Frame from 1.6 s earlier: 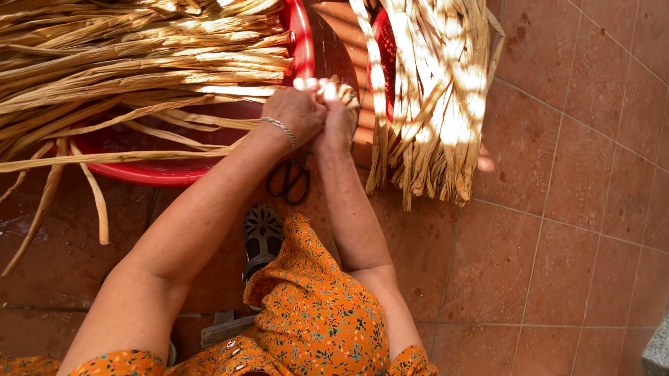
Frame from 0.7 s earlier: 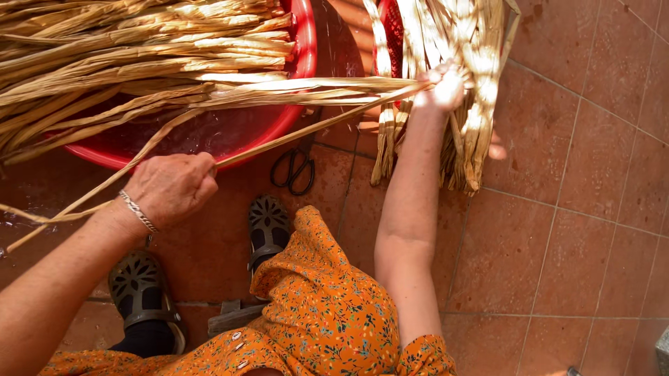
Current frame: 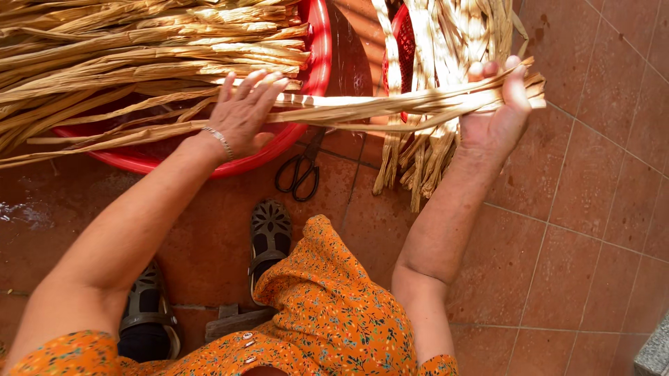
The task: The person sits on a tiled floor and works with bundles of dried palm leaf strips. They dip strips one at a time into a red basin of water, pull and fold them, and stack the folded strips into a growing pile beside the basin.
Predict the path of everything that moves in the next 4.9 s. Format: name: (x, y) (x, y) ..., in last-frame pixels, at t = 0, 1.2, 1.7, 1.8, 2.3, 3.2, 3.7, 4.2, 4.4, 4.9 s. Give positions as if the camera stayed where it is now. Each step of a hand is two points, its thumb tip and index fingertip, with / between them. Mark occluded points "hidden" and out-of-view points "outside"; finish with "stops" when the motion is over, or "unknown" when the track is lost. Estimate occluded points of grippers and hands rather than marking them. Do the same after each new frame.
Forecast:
bundle of dried palm leaf strips: (366, 108) (321, 113) (303, 146) (296, 148) (297, 148) (305, 119) (327, 107) (317, 131) (271, 146) (318, 113)
left hand: (270, 138)/(283, 83) (217, 157)/(202, 141) (261, 68)/(257, 66) (266, 69)/(263, 67) (321, 94)/(318, 98) (273, 147)/(264, 148) (174, 153)/(167, 157) (232, 149)/(238, 126) (184, 151)/(185, 144) (253, 134)/(275, 56)
right hand: (522, 66)/(514, 62) (453, 75)/(440, 81) (385, 90)/(384, 86) (364, 94)/(366, 81) (335, 90)/(334, 83) (416, 66)/(404, 68) (489, 89)/(480, 87) (434, 80)/(428, 68) (328, 86)/(322, 81) (436, 70)/(430, 60)

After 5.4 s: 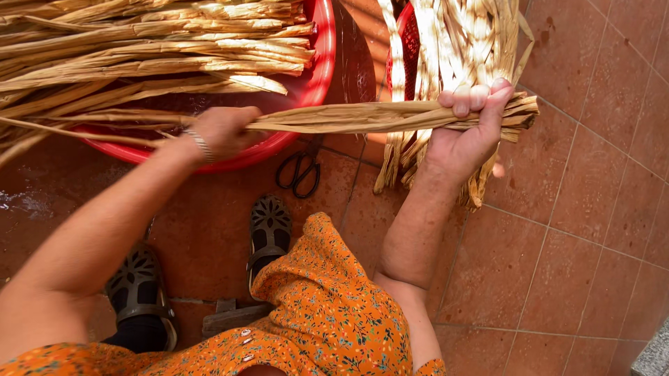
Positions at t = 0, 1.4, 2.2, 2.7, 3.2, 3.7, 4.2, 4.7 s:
bundle of dried palm leaf strips: (340, 117) (250, 135) (280, 123) (237, 116) (304, 106) (347, 106) (267, 134) (258, 143)
left hand: (266, 137)/(257, 125) (208, 123)/(214, 116) (299, 90)/(299, 87) (300, 123)/(290, 125) (211, 147)/(203, 148) (182, 119)/(194, 96) (190, 142)/(183, 138) (262, 98)/(255, 93)
right hand: (510, 92)/(494, 91) (288, 79)/(275, 70) (307, 80)/(291, 74) (371, 73)/(359, 71) (454, 96)/(447, 92) (524, 79)/(511, 82) (336, 95)/(322, 93) (299, 105)/(287, 104)

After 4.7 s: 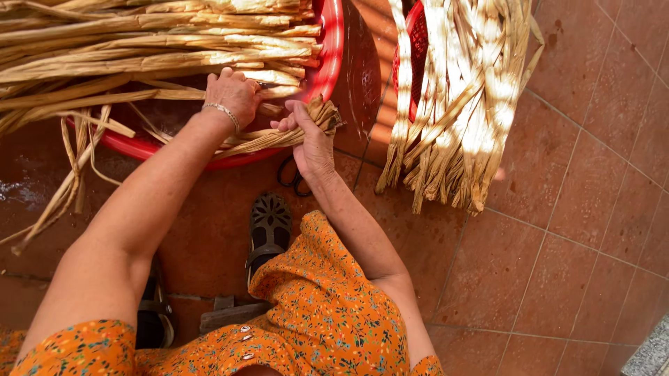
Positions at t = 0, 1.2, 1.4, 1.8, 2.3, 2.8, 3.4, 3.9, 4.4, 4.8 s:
bundle of dried palm leaf strips: (256, 140) (229, 118) (236, 119) (298, 102) (342, 102) (372, 113) (295, 124) (277, 131) (287, 135) (272, 101)
left hand: (262, 95)/(254, 89) (314, 92)/(309, 93) (317, 107)/(311, 106) (267, 149)/(257, 149) (157, 148)/(145, 147) (199, 77)/(198, 79) (225, 79)/(224, 73) (233, 60)/(233, 57) (317, 85)/(309, 88) (357, 103)/(343, 104)
right hand: (299, 103)/(287, 101) (344, 66)/(341, 61) (367, 69)/(360, 68) (427, 76)/(419, 77) (510, 87)/(503, 87) (526, 82)/(509, 82) (365, 74)/(360, 75) (330, 78)/(320, 73) (329, 80)/(324, 72) (400, 86)/(391, 82)

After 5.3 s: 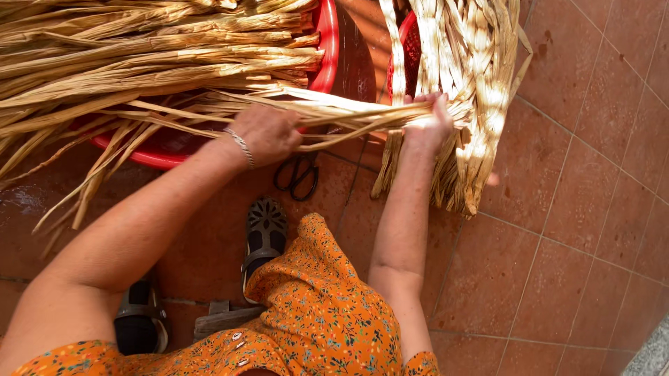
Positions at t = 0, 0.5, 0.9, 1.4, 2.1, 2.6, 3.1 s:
bundle of dried palm leaf strips: (319, 113) (366, 108) (422, 89) (384, 28) (271, 53) (231, 104) (215, 114)
left hand: (294, 132)/(282, 131) (157, 122)/(155, 127) (154, 113)/(159, 95) (356, 98)/(352, 26) (117, 48)/(116, 46) (183, 123)/(182, 113) (173, 126)/(170, 113)
right hand: (445, 99)/(436, 98) (560, 111)/(551, 111) (662, 81)/(646, 78) unknown

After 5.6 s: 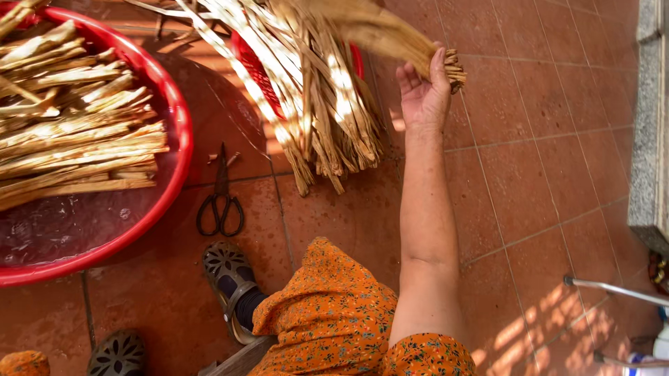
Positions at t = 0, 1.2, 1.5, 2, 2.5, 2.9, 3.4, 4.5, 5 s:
bundle of dried palm leaf strips: (366, 29) (327, 100) hidden hidden hidden hidden hidden hidden hidden
pale palm leaf strip: (251, 89) (251, 89) (251, 89) (251, 89) (256, 100) (281, 80) (291, 91) hidden hidden
long tan palm leaf strip: hidden hidden hidden hidden hidden hidden hidden outside (4, 232)
left hand: (88, 63)/(91, 27) (95, 237)/(100, 221) (89, 249)/(95, 235) (85, 262)/(90, 251) (86, 279)/(86, 266) (87, 284)/(89, 271) (90, 286)/(91, 272) (72, 185)/(68, 181) (110, 182)/(105, 169)
right hand: (437, 51)/(427, 46) (397, 134)/(426, 134) (299, 99)/(344, 46) (305, 96)/(332, 51) (256, 113)/(284, 80) (291, 94)/(292, 84) (290, 101)/(293, 73) (160, 167)/(145, 149) (141, 154)/(142, 150)

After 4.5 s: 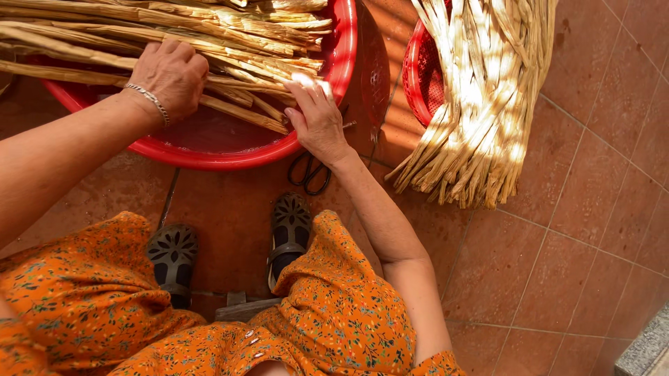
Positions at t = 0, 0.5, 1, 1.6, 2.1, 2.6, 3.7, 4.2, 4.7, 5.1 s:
long tan palm leaf strip: (136, 65) (140, 99) (136, 99) (179, 92) (269, 115) (274, 120) (218, 145) (240, 127) (252, 115) (258, 114)
long tan palm leaf strip: hidden hidden hidden hidden hidden hidden (96, 89) (112, 119) (101, 98) (116, 95)
left hand: (204, 79)/(202, 71) (247, 102)/(245, 84) (329, 59)/(327, 68) (310, 95)/(298, 103) (250, 122)/(238, 125) (142, 128)/(137, 132) (205, 74)/(203, 75) (249, 105)/(253, 102) (315, 68)/(313, 82) (333, 74)/(318, 82)
right hand: (290, 108)/(289, 85) (283, 87)/(283, 82) (327, 45)/(304, 41) (378, 27)/(372, 40) (460, 78)/(461, 80) (521, 115)/(522, 116) (319, 102)/(308, 102) (315, 75)/(309, 84) (324, 53)/(308, 50) (340, 45)/(325, 41)

